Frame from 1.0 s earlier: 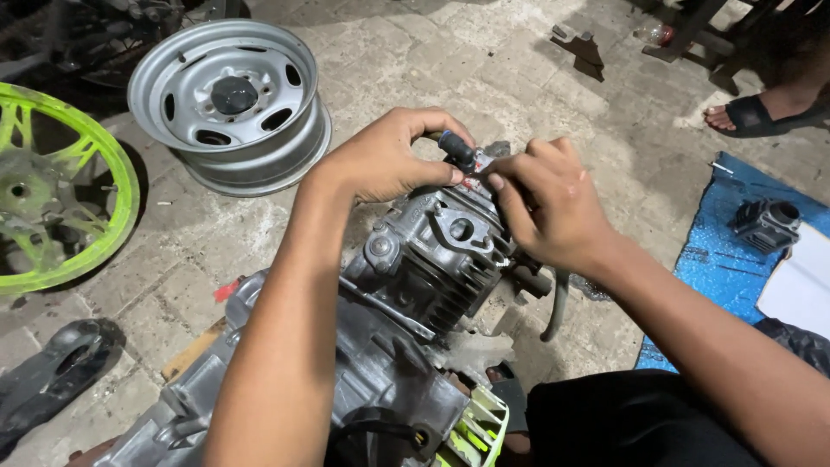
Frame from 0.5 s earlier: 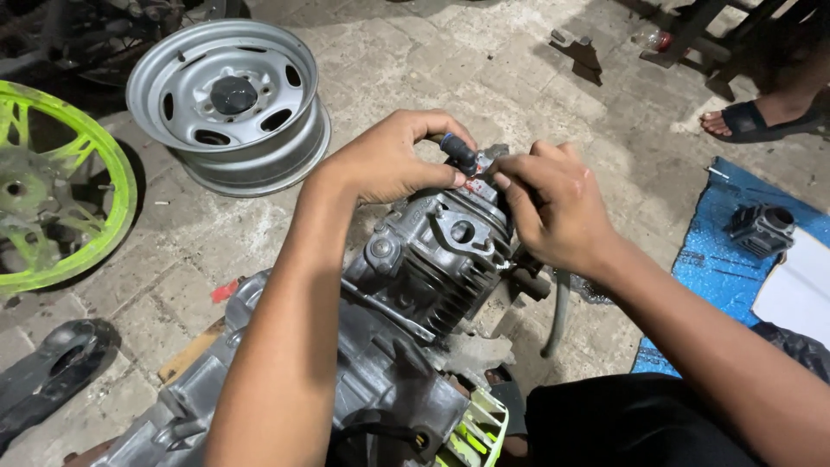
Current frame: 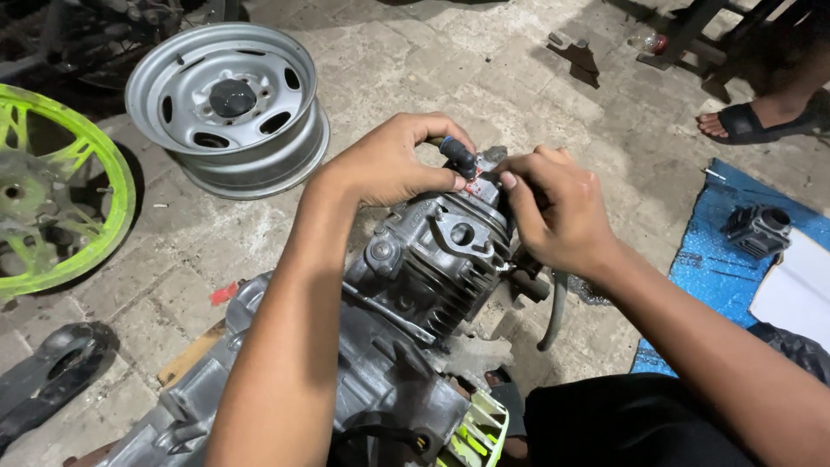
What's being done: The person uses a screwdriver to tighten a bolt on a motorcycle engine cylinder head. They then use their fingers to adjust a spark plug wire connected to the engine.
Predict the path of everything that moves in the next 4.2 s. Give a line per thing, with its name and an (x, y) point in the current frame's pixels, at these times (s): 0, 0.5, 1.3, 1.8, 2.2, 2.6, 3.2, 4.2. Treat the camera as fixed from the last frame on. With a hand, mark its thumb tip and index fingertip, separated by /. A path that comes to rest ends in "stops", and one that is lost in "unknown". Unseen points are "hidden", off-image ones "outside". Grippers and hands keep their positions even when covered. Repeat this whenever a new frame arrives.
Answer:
small thin metal screwdriver: (490, 175) (485, 175) (488, 174) (485, 170) (480, 176) (477, 176) stops
left hand: (456, 189)/(470, 159) (458, 190)/(470, 159) (458, 187)/(472, 158) (457, 187)/(469, 159) (463, 192)/(465, 164) (449, 187)/(461, 155) (450, 182)/(449, 140) (446, 175)/(436, 134)
right hand: (505, 177)/(495, 175) (497, 176)/(487, 175) (502, 176)/(490, 174) (495, 172)/(488, 172) (490, 176)/(483, 171) (495, 183)/(477, 179) (489, 181)/(475, 180) (493, 176)/(478, 175)

